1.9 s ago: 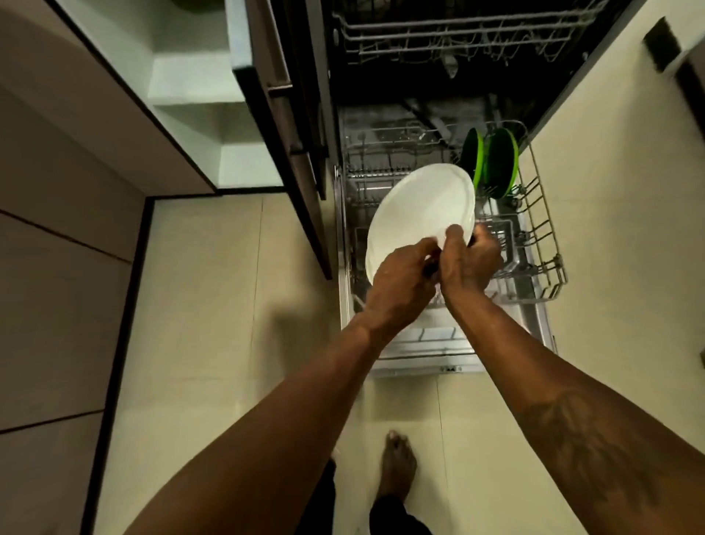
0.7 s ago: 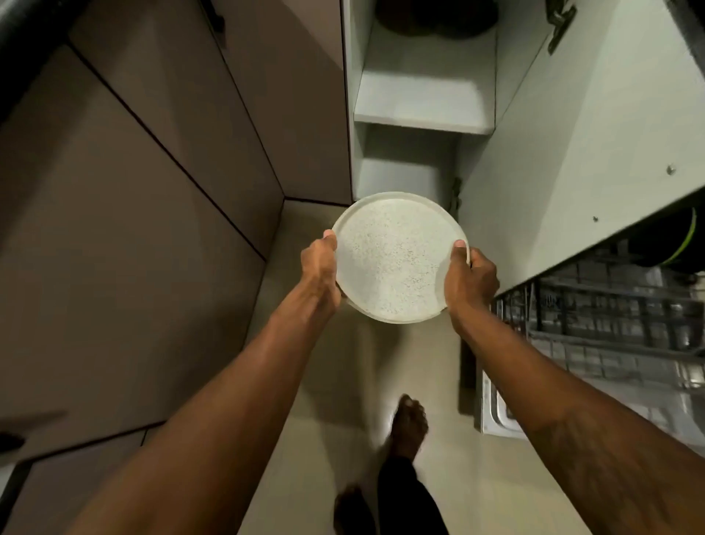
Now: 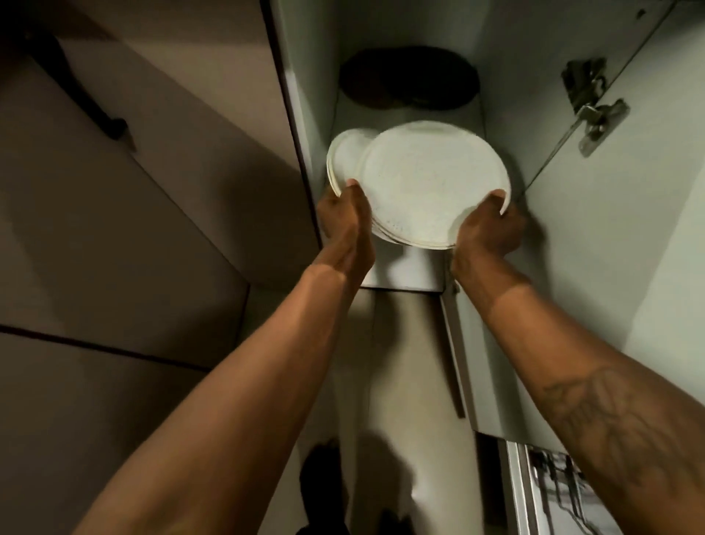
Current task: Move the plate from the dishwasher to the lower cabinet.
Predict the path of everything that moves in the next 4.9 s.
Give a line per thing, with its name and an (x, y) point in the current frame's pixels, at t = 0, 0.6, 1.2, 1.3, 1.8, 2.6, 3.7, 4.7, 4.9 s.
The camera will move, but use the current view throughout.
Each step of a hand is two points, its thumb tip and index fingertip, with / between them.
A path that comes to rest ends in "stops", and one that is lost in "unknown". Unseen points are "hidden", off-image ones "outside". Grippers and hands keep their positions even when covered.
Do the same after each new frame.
white speckled plate: (434, 183) (489, 102) (433, 155) stops
white speckled plate: (347, 160) (394, 74) (350, 151) (352, 141) (360, 144) (359, 157) stops
left hand: (353, 187)/(355, 182) (379, 117)/(372, 87) (412, 206)/(405, 181) (412, 201)/(394, 175) (409, 195)/(383, 166) (394, 211)/(375, 179) outside outside outside
right hand: (502, 193)/(491, 203) (520, 128)/(526, 120) (409, 192)/(421, 163) (408, 192)/(421, 163) (406, 188)/(418, 168) (418, 200)/(422, 184) outside outside outside

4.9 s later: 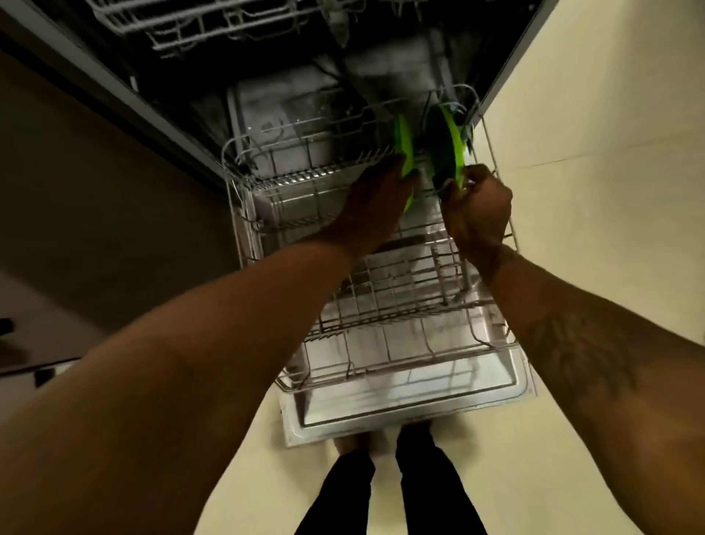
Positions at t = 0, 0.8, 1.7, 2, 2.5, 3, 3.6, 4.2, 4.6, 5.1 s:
green leaf-pattern plate: (404, 154) (415, 131) (387, 231) (363, 303) (250, 424) (67, 404) outside outside outside outside
green leaf-pattern plate: (446, 147) (489, 99) hidden hidden hidden hidden hidden outside outside outside
left hand: (410, 194)/(404, 168) (394, 95)/(394, 85) (330, 240)/(332, 240) (308, 320)/(305, 324) (169, 464)/(183, 450) outside outside outside outside outside
right hand: (453, 177)/(458, 173) (519, 98)/(506, 130) (427, 223)/(422, 247) (404, 320)/(403, 339) (246, 468)/(252, 466) (34, 421)/(68, 425) outside outside outside outside

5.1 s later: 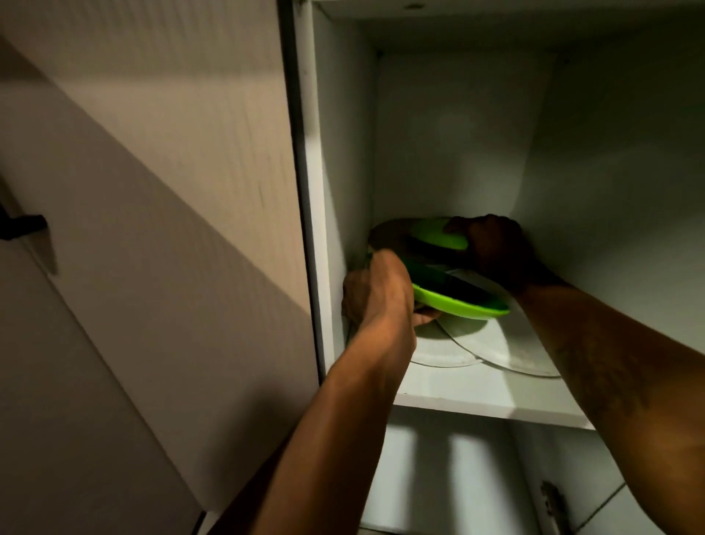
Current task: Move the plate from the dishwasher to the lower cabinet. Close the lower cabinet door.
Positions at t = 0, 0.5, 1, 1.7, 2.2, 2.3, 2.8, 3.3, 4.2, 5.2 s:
green leaf-pattern plate: (443, 289) (429, 278) (442, 246) (464, 300) (466, 303) (466, 304) (467, 294) stops
left hand: (388, 271)/(397, 269) (388, 265)/(384, 271) (400, 239)/(396, 251) (414, 287)/(414, 301) (440, 327)/(414, 312) (437, 326)/(413, 310) (437, 353)/(414, 315) outside/(527, 411) unknown
right hand: (435, 258)/(447, 228) (437, 261)/(432, 236) (474, 229)/(462, 236) (450, 344)/(443, 297) (451, 346)/(451, 316) (449, 345)/(450, 314) (447, 323)/(454, 300) (669, 449)/(626, 365) unknown

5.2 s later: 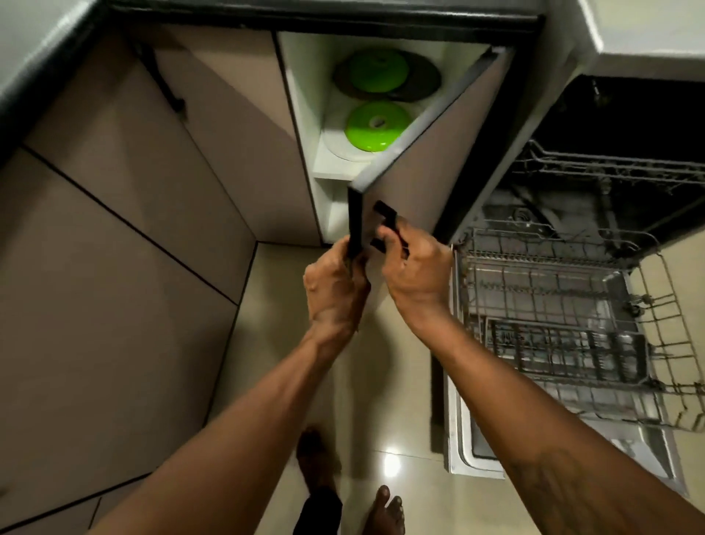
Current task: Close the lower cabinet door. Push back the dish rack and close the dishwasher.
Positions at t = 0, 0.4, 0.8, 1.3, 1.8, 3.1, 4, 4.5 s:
cabinet door with black handle: (424, 165) (404, 153) (412, 143) (421, 140) (375, 205) stops
wire dish rack with cutlery basket: (573, 320) (573, 320) (573, 320) (573, 320) (573, 320) (573, 320) (700, 303) (663, 262)
left hand: (360, 251)/(361, 242) (294, 173)/(293, 175) (286, 128)/(297, 139) (303, 121)/(303, 127) (308, 131)/(287, 124) (614, 388)/(597, 372) (594, 363)/(599, 355) (602, 347)/(587, 310)
right hand: (391, 227)/(388, 222) (309, 159)/(316, 166) (288, 109)/(298, 124) (289, 84)/(299, 98) (316, 123)/(324, 117) (633, 371)/(621, 358) (628, 370)/(614, 361) (592, 347)/(594, 313)

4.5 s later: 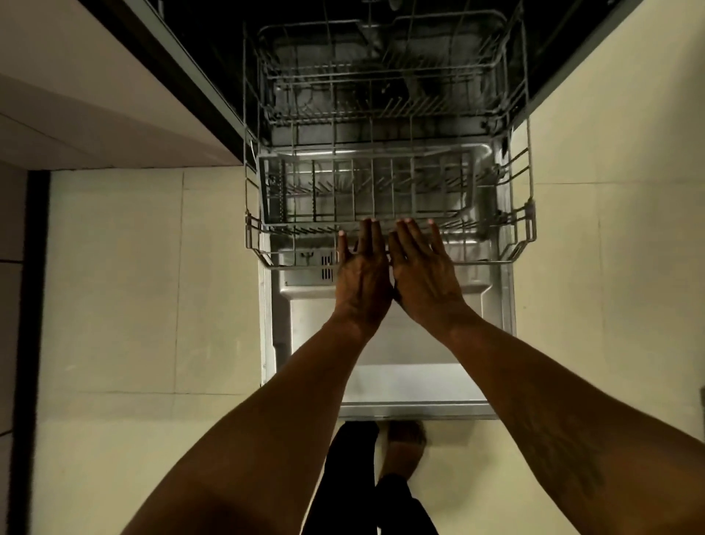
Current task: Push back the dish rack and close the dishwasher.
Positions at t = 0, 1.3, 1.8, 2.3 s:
wire dish rack with cutlery basket: (388, 149) (370, 41) (372, 41) (380, 117)
left hand: (402, 278)/(386, 227) (392, 151)/(368, 90) unknown
right hand: (386, 280)/(393, 231) (369, 136)/(388, 81) (358, 148)/(384, 86) (378, 314)/(385, 262)

